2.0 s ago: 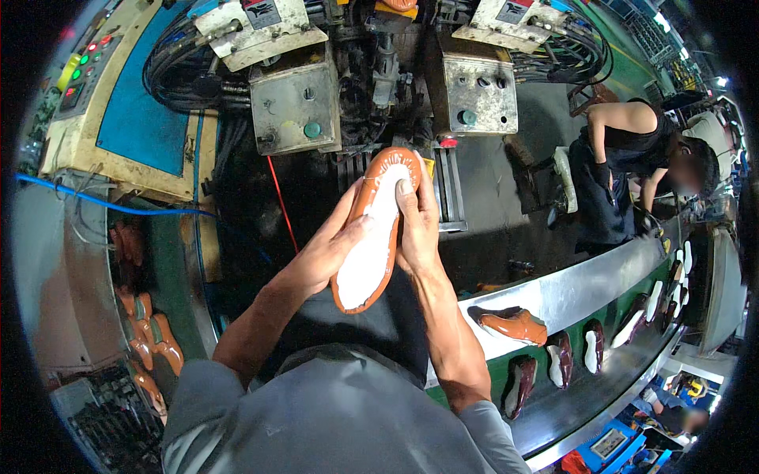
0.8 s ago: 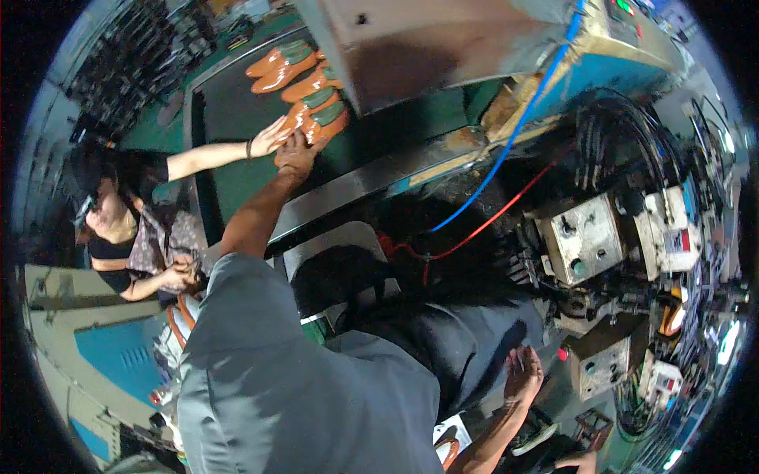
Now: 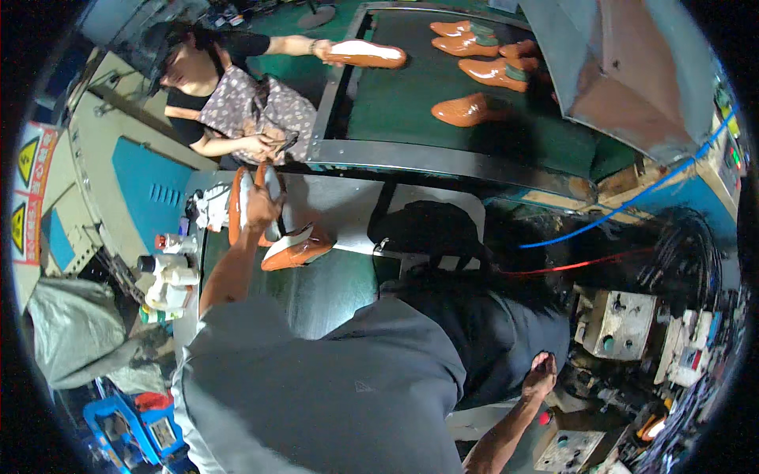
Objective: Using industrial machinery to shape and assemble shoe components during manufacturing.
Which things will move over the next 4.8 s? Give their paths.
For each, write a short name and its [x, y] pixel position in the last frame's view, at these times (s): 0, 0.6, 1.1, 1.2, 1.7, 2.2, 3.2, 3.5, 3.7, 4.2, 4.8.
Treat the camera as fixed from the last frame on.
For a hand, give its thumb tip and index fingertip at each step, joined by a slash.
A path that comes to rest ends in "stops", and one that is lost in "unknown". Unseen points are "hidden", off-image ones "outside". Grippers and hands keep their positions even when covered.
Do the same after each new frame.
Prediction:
tan shoe with white insole: [299, 249] [389, 176] [577, 364] [563, 379] [537, 358] [541, 408] [641, 432] [642, 432] [654, 430] [669, 424] [657, 436]
tan shoe with white insole: [653, 427] [653, 427] [653, 427] [653, 427] [653, 427] [653, 427] [622, 374] [602, 357] [609, 384] [612, 400] [607, 415]
left hand: [281, 193]/[267, 176] [403, 163]/[390, 114] [619, 334]/[628, 329] [608, 351]/[613, 347] [559, 332]/[558, 337] [598, 374]/[604, 367] [636, 330]/[607, 355] [613, 317]/[586, 340] [619, 348]/[593, 361] [615, 376]/[586, 382] [604, 391]/[583, 396]
right hand: [552, 357]/[548, 354] [500, 300]/[513, 284] [541, 367]/[570, 367] [537, 382]/[552, 379] [490, 368]/[524, 353] [493, 401]/[528, 400] [616, 412]/[638, 417] [618, 413]/[637, 413] [634, 414]/[650, 414] [659, 413]/[669, 411] [602, 411]/[604, 409]

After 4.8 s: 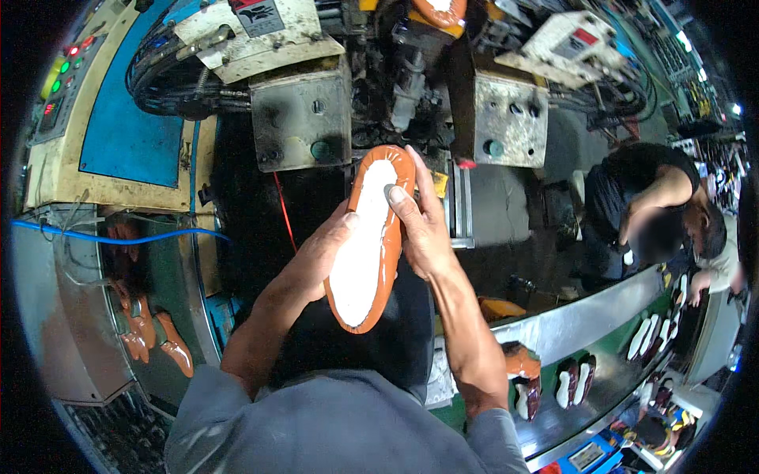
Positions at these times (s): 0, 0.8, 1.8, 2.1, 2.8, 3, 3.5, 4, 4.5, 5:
tan shoe with white insole: [369, 238] [357, 354] [380, 343] [373, 338] [358, 340] [358, 337] [349, 335] [176, 331] [169, 358] [167, 346]
metal lasting pliers: hidden hidden [470, 375] [467, 371] [400, 294] [437, 326] [420, 329] [461, 317] [467, 370] [467, 370]
left hand: [350, 213]/[383, 211] [358, 354]/[334, 292] [358, 339]/[355, 296] [364, 337]/[355, 297] [352, 334]/[356, 300] [347, 332]/[356, 303] [345, 350]/[341, 303] [204, 335]/[187, 326] [194, 367]/[177, 353] [269, 463]/[263, 460]
right hand: [392, 191]/[405, 152] [380, 284]/[397, 221] [464, 370]/[478, 356] [471, 375]/[473, 365] [415, 307]/[423, 303] [420, 312]/[430, 306] [420, 344]/[421, 335] [458, 316]/[467, 311] [459, 345]/[469, 334] [394, 259]/[394, 245]

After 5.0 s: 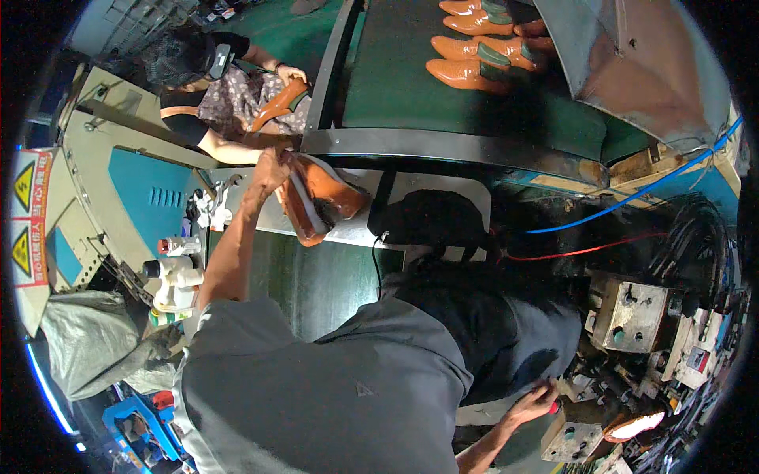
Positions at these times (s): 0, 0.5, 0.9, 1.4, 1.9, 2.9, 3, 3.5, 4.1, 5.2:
tan shoe with white insole: [636, 425] [636, 425] [636, 425] [636, 425] [636, 425] [649, 392] [648, 387] [619, 370] [616, 390] [580, 420]
tan shoe with white insole: [327, 188] [304, 194] [606, 208] [566, 369] [571, 373] [644, 425] [644, 423] [643, 419] [666, 412] [663, 422]
left hand: [288, 158]/[290, 148] [282, 156]/[258, 144] [471, 114]/[457, 84] [596, 333]/[607, 332] [568, 312]/[564, 308] [662, 376]/[644, 375] [663, 367]/[642, 371] [634, 349]/[612, 354] [629, 380]/[612, 368] [585, 408]/[589, 397]
right hand: [548, 385]/[551, 380] [518, 316]/[516, 307] [490, 254]/[500, 231] [539, 357]/[557, 354] [502, 364]/[532, 346] [619, 415]/[644, 417] [618, 413]/[644, 415] [617, 410]/[642, 411] [652, 407]/[666, 409] [588, 426]/[592, 418]

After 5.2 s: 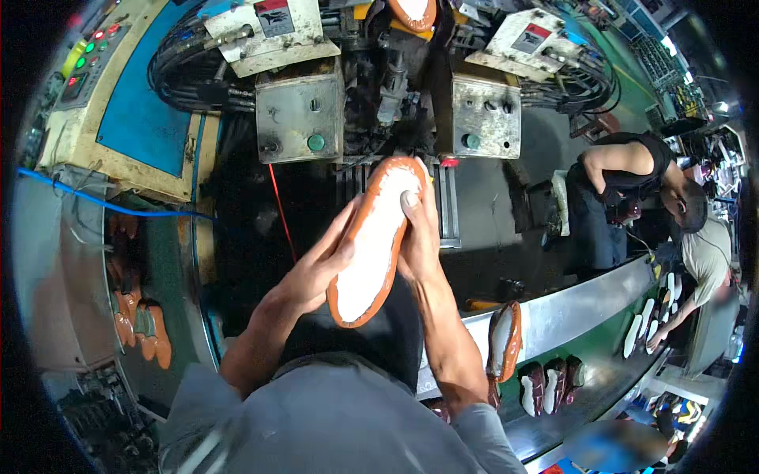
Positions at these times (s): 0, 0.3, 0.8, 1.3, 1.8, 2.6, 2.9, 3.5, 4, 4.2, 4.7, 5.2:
tan shoe with white insole: [377, 241] [328, 300] [179, 320] [168, 330] stops
tan shoe with white insole: [413, 11] [413, 11] [413, 11] [413, 11] [413, 11] [413, 11] [413, 11] [413, 11] [413, 11] [405, 67] [340, 88] [330, 142]
tan shoe with white insole: hidden hidden hidden [296, 450] [298, 439] [264, 269] [319, 293] [323, 284] [376, 262] [458, 212] [428, 45] [411, 45]
left hand: [355, 240]/[363, 203] [318, 309]/[325, 260] [194, 326]/[178, 317] [207, 396]/[193, 384] [282, 447]/[282, 459] [262, 321]/[259, 299] [284, 244]/[277, 214] [296, 237]/[301, 231] [330, 176]/[334, 165] [384, 42]/[391, 42] [316, 93]/[365, 97] [293, 134]/[344, 142]
right hand: [405, 193]/[411, 161] [365, 220]/[354, 200] [374, 240]/[372, 233] [364, 218]/[358, 212] [343, 236]/[341, 237] [265, 285]/[275, 241] [323, 311]/[332, 263] [344, 330]/[315, 311] [383, 323]/[367, 294] [444, 279]/[444, 240] [417, 111]/[407, 63] [400, 99]/[396, 64]

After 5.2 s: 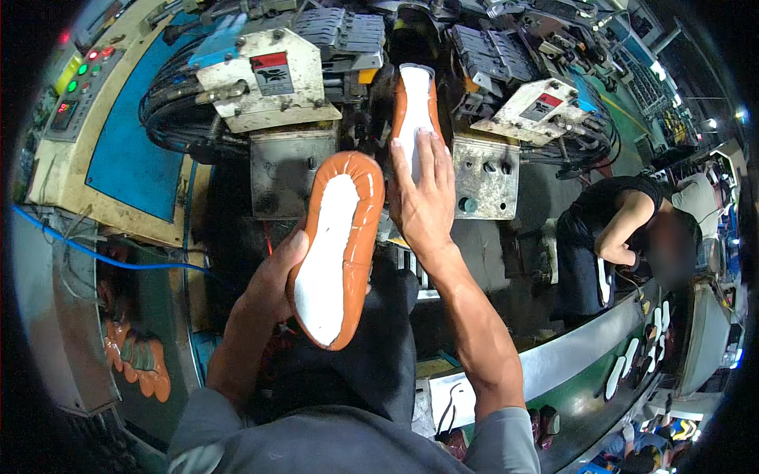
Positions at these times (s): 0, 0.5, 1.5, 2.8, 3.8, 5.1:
tan shoe with white insole: [337, 250] [355, 230] [349, 300] [366, 362] [359, 353] hidden
tan shoe with white insole: [416, 122] [410, 59] [402, 243] stops
metal lasting pliers: [449, 406] [449, 406] hidden [447, 382] [361, 362] [364, 367]
left hand: [296, 230]/[344, 227] [344, 233]/[341, 208] [337, 305]/[332, 265] [332, 369]/[338, 334] [341, 368]/[337, 327] unknown
right hand: [401, 179]/[399, 143] [400, 85]/[394, 55] [343, 327]/[371, 260] [441, 399]/[434, 392] [362, 384]/[368, 384] [365, 382]/[369, 382]

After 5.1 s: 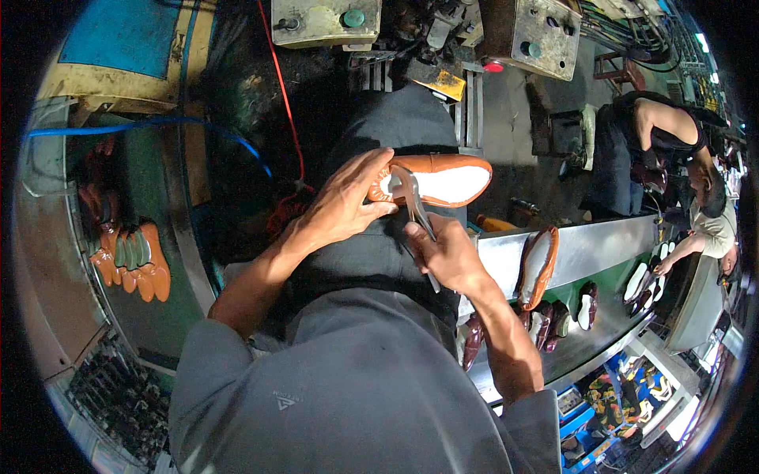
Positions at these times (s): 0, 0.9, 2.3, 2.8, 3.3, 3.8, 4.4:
tan shoe with white insole: hidden [426, 183] [420, 185] [424, 187] [419, 185] [418, 185] [407, 187]
metal lasting pliers: [415, 211] [410, 212] [415, 200] [425, 196] [426, 189] [411, 198] [477, 164]
right hand: [417, 231]/[421, 232] [396, 232]/[389, 242] [409, 220]/[417, 214] [415, 221]/[416, 223] [423, 209]/[419, 219] [410, 216]/[419, 227] [459, 188]/[471, 183]

